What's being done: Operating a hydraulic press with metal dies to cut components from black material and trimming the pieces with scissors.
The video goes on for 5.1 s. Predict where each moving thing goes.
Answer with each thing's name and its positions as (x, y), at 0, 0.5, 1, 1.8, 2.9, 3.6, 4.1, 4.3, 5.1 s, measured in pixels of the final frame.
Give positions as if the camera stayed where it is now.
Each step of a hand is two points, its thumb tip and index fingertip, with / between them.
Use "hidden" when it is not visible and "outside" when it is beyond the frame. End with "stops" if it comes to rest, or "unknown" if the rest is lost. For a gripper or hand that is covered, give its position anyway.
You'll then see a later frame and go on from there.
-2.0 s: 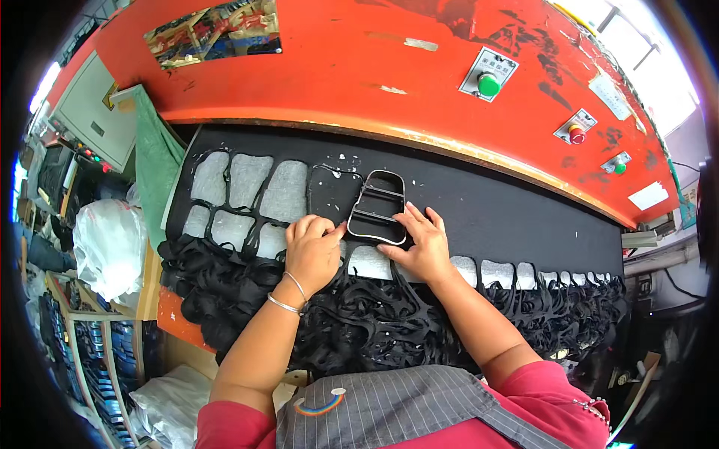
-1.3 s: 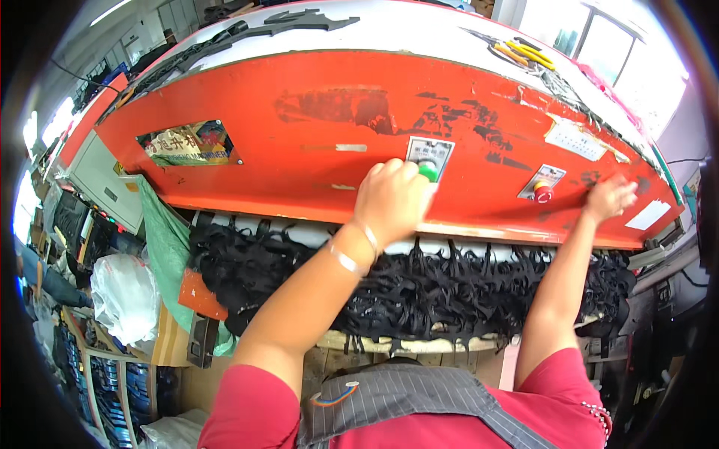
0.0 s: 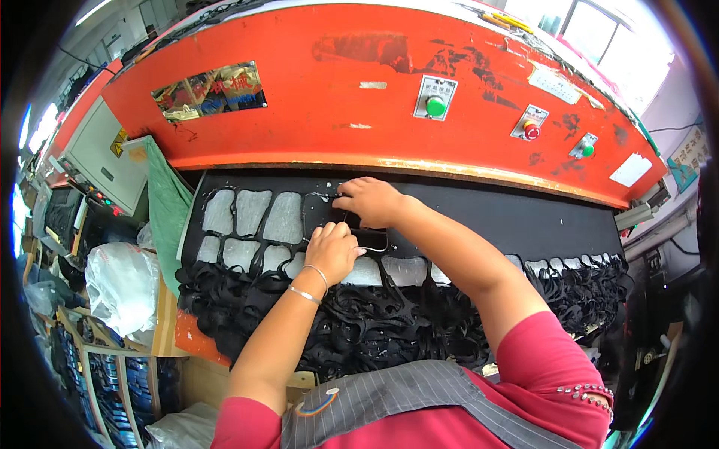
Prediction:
metal cutting die with crossbars: (364, 228) (369, 209) (406, 216) hidden (428, 271) (414, 226) (447, 226) (449, 229) (502, 268)
sliding cutting board with black material: (393, 275) (393, 275) (393, 275) (393, 275) (400, 296) (414, 285) stops
left hand: (361, 252)/(353, 247) (359, 239)/(351, 217) (382, 256)/(383, 235) (478, 242)/(483, 234) (446, 392)/(427, 390) (422, 242)/(415, 241) (422, 266)/(422, 249) (419, 268)/(420, 251) (474, 239)/(473, 235)
right hand: (365, 223)/(338, 204) (383, 191)/(380, 184) (405, 259)/(417, 219) (654, 234)/(655, 197) (485, 398)/(489, 383) (397, 225)/(380, 217) (454, 223)/(457, 216) (449, 264)/(456, 231) (641, 211)/(644, 194)

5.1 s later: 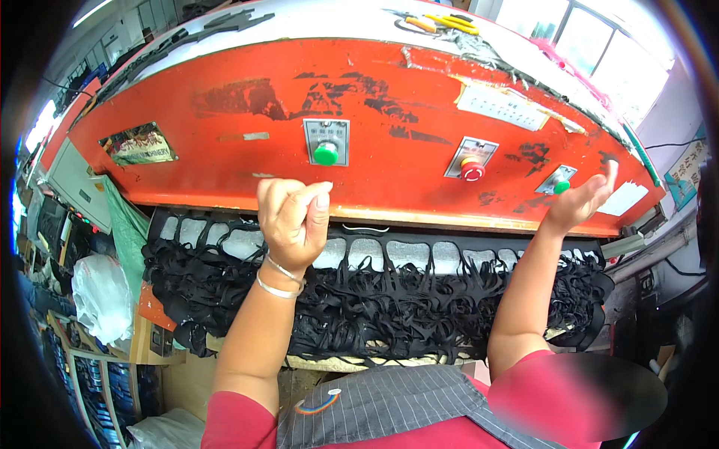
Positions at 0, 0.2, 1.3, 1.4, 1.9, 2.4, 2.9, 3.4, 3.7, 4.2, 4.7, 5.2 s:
metal cutting die with crossbars: (366, 227) (366, 224) (366, 216) (365, 215) (372, 205) (401, 200) (403, 207) hidden hidden hidden (403, 209) (410, 192)
left hand: (326, 192)/(327, 188) (337, 215)/(327, 224) (364, 241)/(356, 235) (360, 237)/(354, 233) (365, 223)/(360, 210) (367, 241)/(361, 221) (366, 241)/(363, 221) (344, 196)/(344, 200) (371, 312)/(356, 319) (362, 374)/(366, 368) (416, 236)/(410, 232) (415, 192)/(408, 197)
right hand: (594, 178)/(603, 162) (594, 186)/(615, 181) (367, 217)/(350, 195) (363, 216)/(337, 197) (358, 198)/(353, 194) (402, 232)/(417, 193) (398, 244)/(414, 219) (602, 181)/(611, 165) (506, 257)/(510, 247) (385, 375)/(389, 365) (402, 206)/(380, 191) (393, 196)/(383, 190)

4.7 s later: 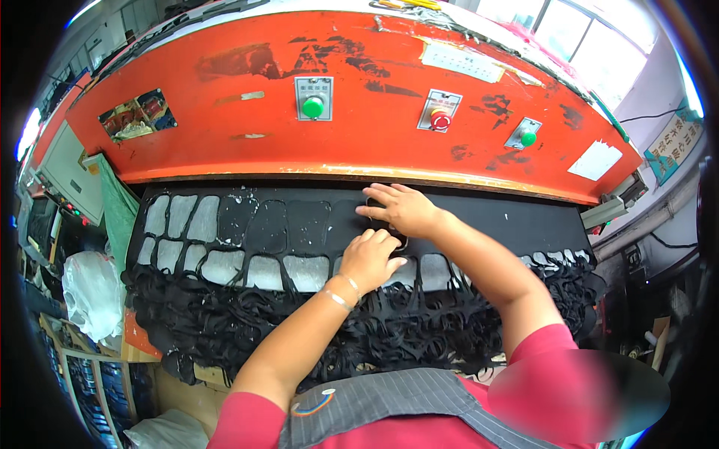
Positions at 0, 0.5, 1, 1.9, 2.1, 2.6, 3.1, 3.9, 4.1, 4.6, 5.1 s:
metal cutting die with crossbars: (388, 230) (394, 209) (434, 214) (444, 236) (444, 236) (444, 236) (444, 236) (444, 213) (437, 208) (464, 216) (466, 227)
sliding cutting board with black material: (354, 275) (354, 275) (354, 275) (354, 275) (354, 275) (381, 277) (366, 269) (368, 283) stops
left hand: (403, 257)/(396, 252) (400, 209)/(393, 214) (414, 253)/(411, 240) (370, 206)/(365, 200) (336, 195)/(326, 209) (421, 389)/(419, 372) (423, 382)/(412, 369) (445, 217)/(441, 217) (450, 227)/(423, 189) (450, 248)/(449, 231) (438, 247)/(432, 224)
right hand: (386, 223)/(362, 208) (376, 210)/(364, 203) (441, 213)/(445, 199) (549, 196)/(561, 176) (586, 174)/(603, 167) (438, 378)/(442, 360) (454, 370)/(459, 357) (418, 206)/(405, 205) (439, 197)/(436, 191) (463, 254)/(471, 218) (471, 253)/(483, 218)

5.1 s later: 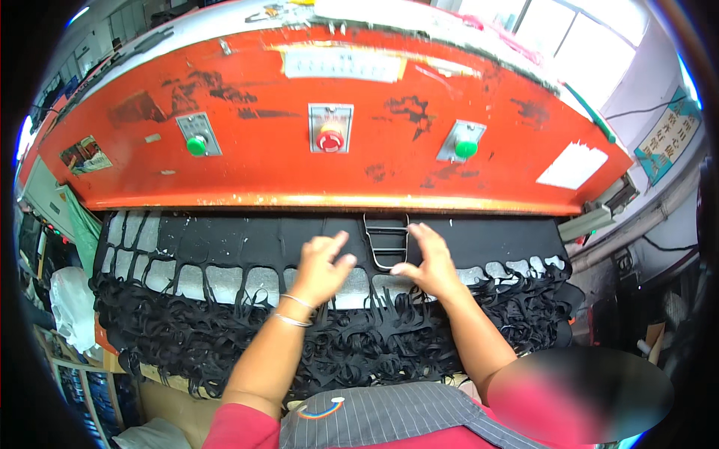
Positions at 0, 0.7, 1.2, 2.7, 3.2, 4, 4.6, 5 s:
metal cutting die with crossbars: (388, 240) hidden hidden (398, 220) (408, 208) (430, 217) stops
sliding cutting board with black material: (331, 295) (331, 295) (322, 286) (404, 262) stops
left hand: (349, 262)/(343, 236) (341, 385)/(333, 383) (394, 394)/(380, 395) (396, 258)/(386, 252) (402, 247)/(389, 234) (502, 320)/(494, 305) (504, 320)/(496, 305) (510, 322)/(502, 308)
right hand: (392, 271)/(412, 229) (399, 390)/(409, 364) (411, 402)/(417, 388) (431, 224)/(428, 201) (600, 200)/(598, 199) (605, 181)/(609, 178) stops

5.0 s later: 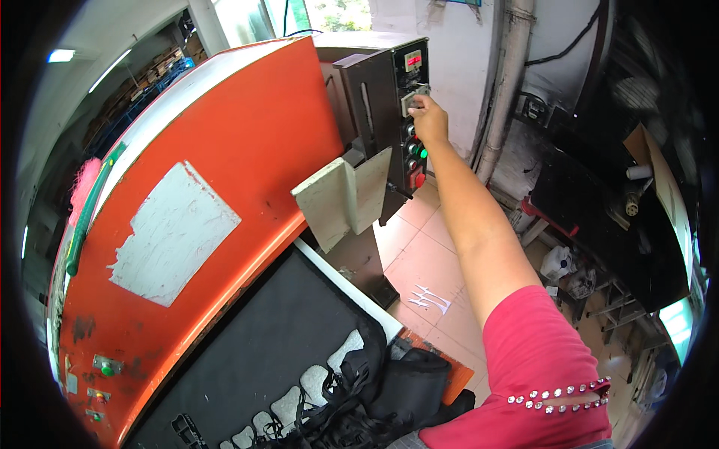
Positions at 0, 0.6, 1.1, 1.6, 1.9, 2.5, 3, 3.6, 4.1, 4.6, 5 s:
metal cutting die with crossbars: (188, 432) (188, 432) (201, 445) (178, 440) hidden (51, 323) (52, 332) outside (217, 423) (216, 426) (208, 444)
sliding cutting board with black material: (300, 385) (300, 385) (300, 385) (300, 385) (300, 385) (300, 385) (300, 385) (300, 385) (300, 385) (263, 432) (270, 443)
left hand: outside outside outside outside/(203, 448) unknown
right hand: (410, 109)/(413, 98) (369, 129)/(368, 109) outside outside/(188, 444) unknown

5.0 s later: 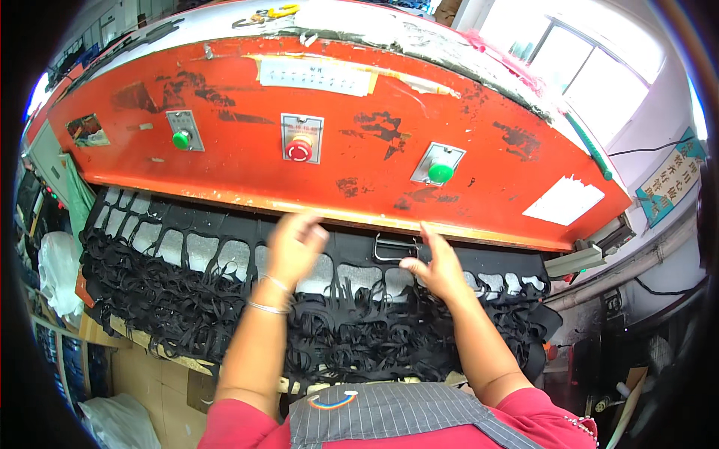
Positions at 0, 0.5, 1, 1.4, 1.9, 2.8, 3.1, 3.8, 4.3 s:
metal cutting die with crossbars: (395, 247) (395, 247) (395, 247) (395, 247) (404, 222) (429, 234) (434, 247) stops
sliding cutting board with black material: (303, 286) (303, 286) (319, 295) (323, 280) (323, 280) (340, 277) (351, 284) (334, 327) (369, 308)
left hand: (318, 234)/(313, 219) (228, 291)/(229, 298) (366, 397)/(358, 383) (398, 303)/(382, 296) (409, 224)/(399, 217) (400, 260)/(394, 239) (306, 208)/(302, 198) (396, 385)/(390, 371) (408, 394)/(404, 373)
right hand: (401, 265)/(423, 224) (410, 325)/(429, 320) (414, 389)/(421, 378) (420, 290)/(419, 278) (382, 213)/(373, 207) (422, 271)/(436, 242) (430, 263)/(450, 226) (426, 391)/(434, 366) (438, 383)/(442, 364)

